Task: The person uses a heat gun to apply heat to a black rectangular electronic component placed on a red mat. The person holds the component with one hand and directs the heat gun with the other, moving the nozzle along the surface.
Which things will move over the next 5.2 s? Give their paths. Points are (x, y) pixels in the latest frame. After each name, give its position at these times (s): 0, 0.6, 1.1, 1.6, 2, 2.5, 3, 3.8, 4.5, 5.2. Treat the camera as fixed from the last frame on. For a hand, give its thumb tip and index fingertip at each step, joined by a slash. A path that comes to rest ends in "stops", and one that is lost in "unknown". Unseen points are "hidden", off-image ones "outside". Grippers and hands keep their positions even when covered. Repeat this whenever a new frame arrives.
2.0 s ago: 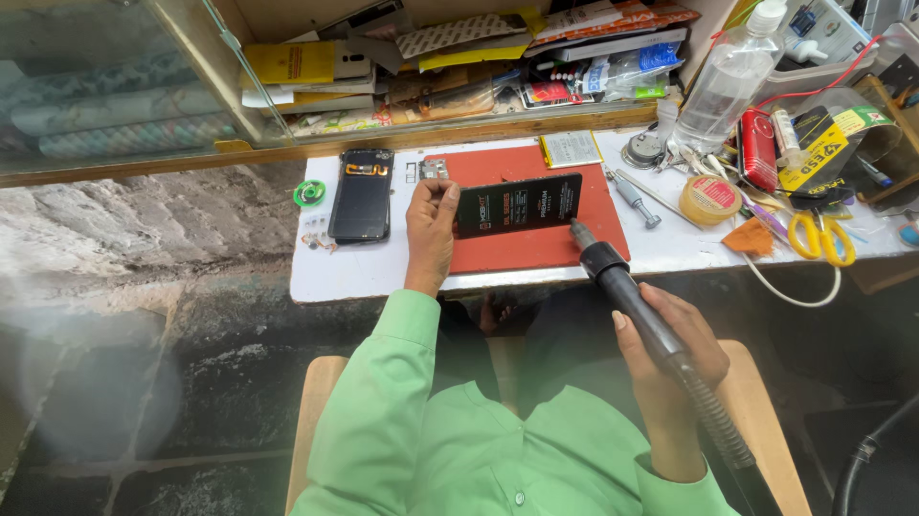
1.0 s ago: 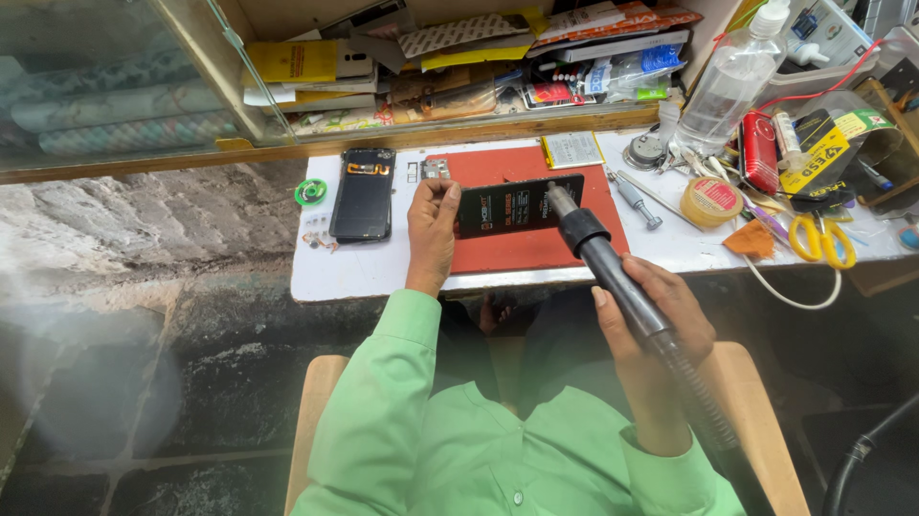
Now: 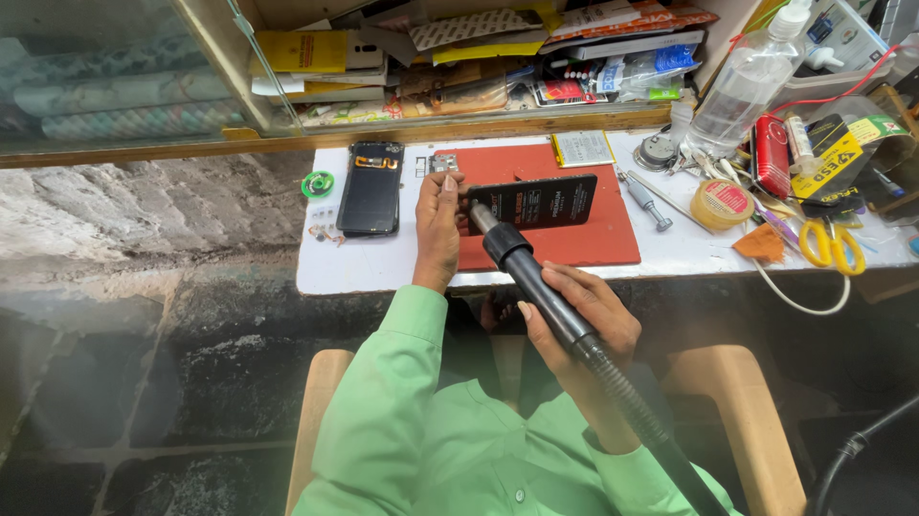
black heat gun with hose: (536, 287) (534, 303) (532, 309) (533, 310) (547, 312) (560, 313) (573, 312) (597, 312) (621, 312) (643, 309)
right hand: (526, 305)/(547, 270) (526, 323)/(545, 288) (524, 329)/(543, 294) (527, 333)/(545, 297) (538, 337)/(557, 303) (551, 336)/(571, 304) (563, 337)/(584, 305) (586, 334)/(610, 306) (613, 330)/(638, 305) (631, 327)/(661, 301)

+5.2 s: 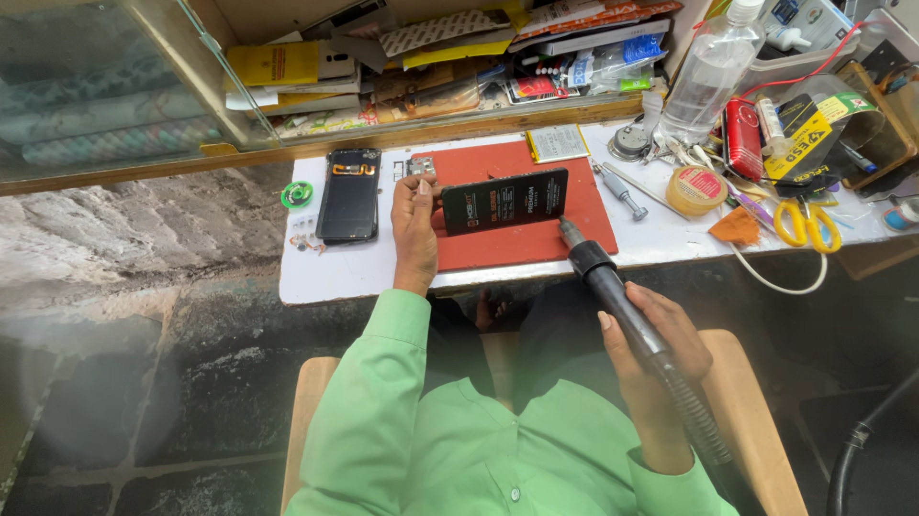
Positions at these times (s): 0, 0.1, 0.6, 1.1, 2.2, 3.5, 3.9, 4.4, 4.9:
black heat gun with hose: (615, 297) (616, 295) (621, 290) (622, 279) (605, 267) (545, 273) (522, 271) (533, 267) (564, 267)
left hand: (423, 183)/(434, 180) (423, 184)/(434, 179) (423, 184)/(434, 180) (423, 185)/(435, 181) (423, 185)/(434, 180) (437, 192)/(434, 181) stops
right hand: (605, 315)/(631, 288) (607, 314)/(634, 287) (609, 305)/(637, 279) (609, 293)/(638, 265) (593, 282)/(624, 254) (545, 295)/(565, 260) (517, 297)/(536, 261) (525, 290)/(550, 256) (558, 288)/(584, 254)

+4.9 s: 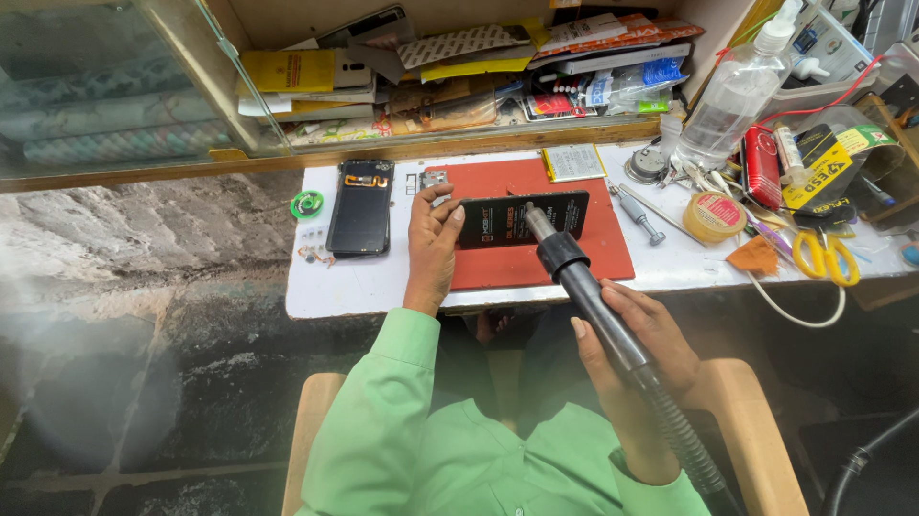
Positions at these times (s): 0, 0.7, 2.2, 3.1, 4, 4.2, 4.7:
black heat gun with hose: (589, 297) (635, 296) (528, 314) (525, 321) (561, 327) (568, 327) (588, 327)
left hand: (460, 211)/(450, 188) (461, 211)/(452, 190) (442, 204)/(446, 189) stops
right hand: (581, 318)/(611, 285) (623, 317)/(658, 287) (521, 339)/(541, 301) (519, 344)/(537, 307) (553, 349)/(575, 316) (563, 349)/(583, 319) (583, 349)/(605, 320)

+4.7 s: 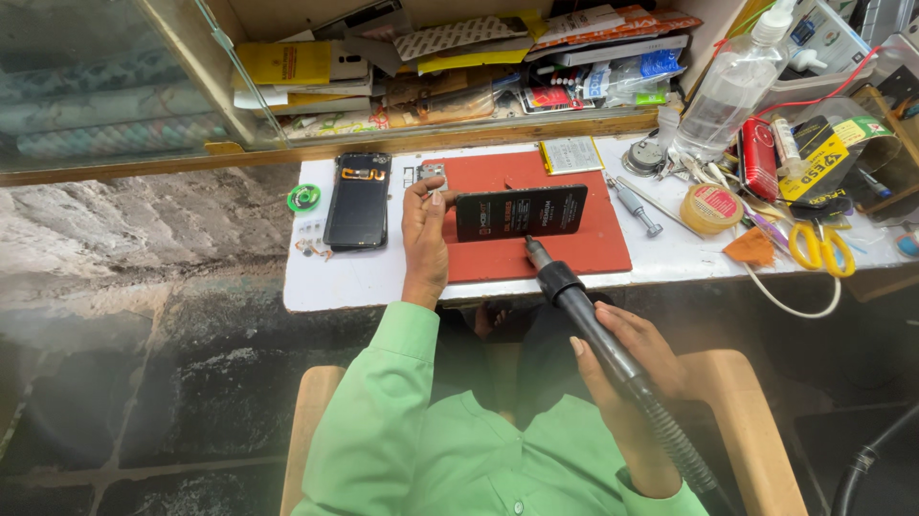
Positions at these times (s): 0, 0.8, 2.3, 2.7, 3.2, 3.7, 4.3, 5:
black heat gun with hose: (584, 317) (616, 315) (641, 301) (644, 290) (641, 289) (613, 288) (569, 292) (527, 292)
right hand: (579, 339)/(601, 310) (609, 339)/(636, 310) (629, 319)/(658, 291) (631, 307)/(666, 277) (629, 307)/(663, 278) (601, 307)/(634, 277) (561, 316)/(586, 281) (521, 317)/(540, 279)

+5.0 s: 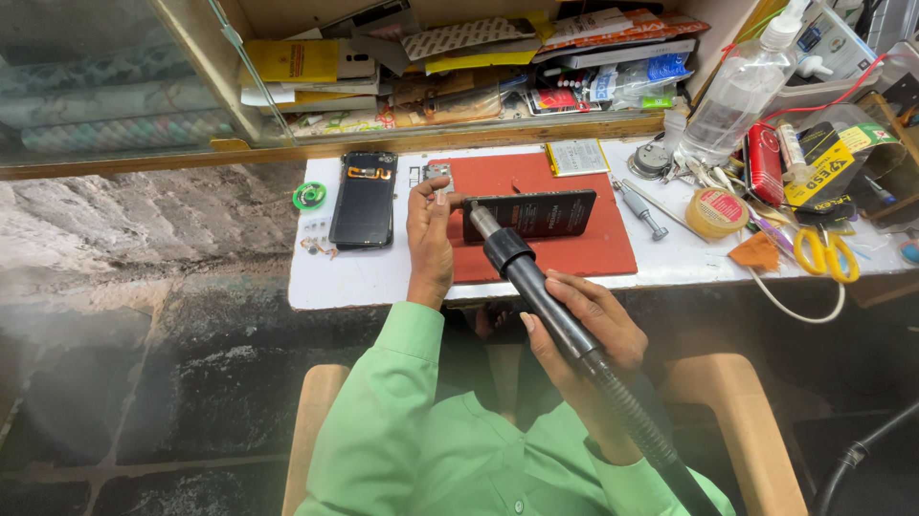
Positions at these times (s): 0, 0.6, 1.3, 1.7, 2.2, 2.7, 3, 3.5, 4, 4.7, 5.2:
black heat gun with hose: (537, 292) (531, 305) (529, 312) (530, 318) (541, 320) (554, 323) (565, 324) (597, 321) stops
left hand: (443, 195)/(447, 181) (444, 195)/(448, 180) (443, 194)/(447, 180) (444, 195)/(448, 180) (444, 193)/(448, 180) (445, 195)/(449, 180) (448, 195)/(449, 182) (471, 205)/(457, 182) (475, 211)/(465, 179) (473, 211)/(466, 183) (465, 205)/(468, 185)
right hand: (530, 317)/(550, 280) (524, 327)/(543, 289) (523, 339)/(541, 303) (524, 342)/(541, 306) (537, 347)/(553, 312) (548, 348)/(568, 314) (560, 350)/(581, 318) (590, 343)/(615, 316) stops

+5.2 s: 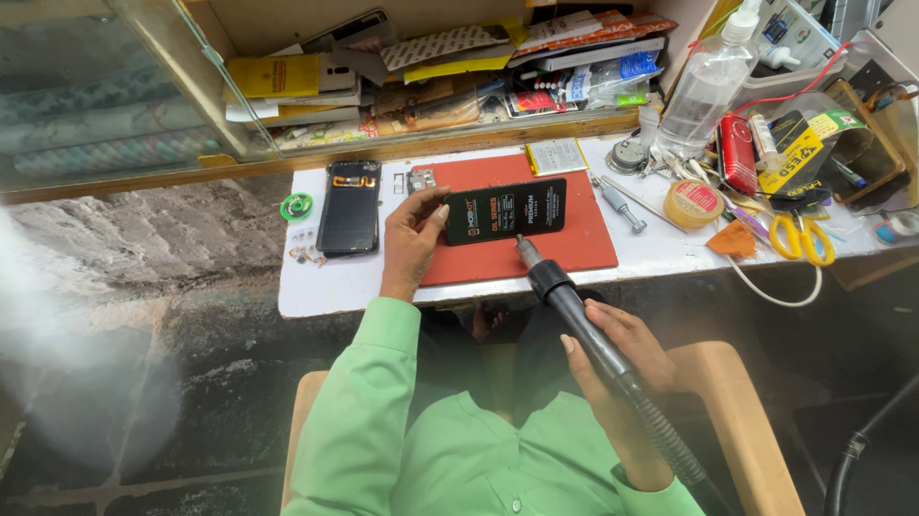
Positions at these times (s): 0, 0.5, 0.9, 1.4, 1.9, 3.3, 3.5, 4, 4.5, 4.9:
black heat gun with hose: (576, 315) (608, 312) (588, 315) (579, 316) (613, 312) (625, 290) (624, 283) (624, 275) (607, 278) (587, 278)
right hand: (569, 340)/(590, 311) (601, 333)/(625, 307) (582, 333)/(603, 304) (571, 338)/(593, 308) (604, 330)/(630, 302) (612, 306)/(641, 277) (611, 297)/(641, 269) (612, 291)/(642, 260) (596, 293)/(626, 264) (580, 295)/(607, 265)

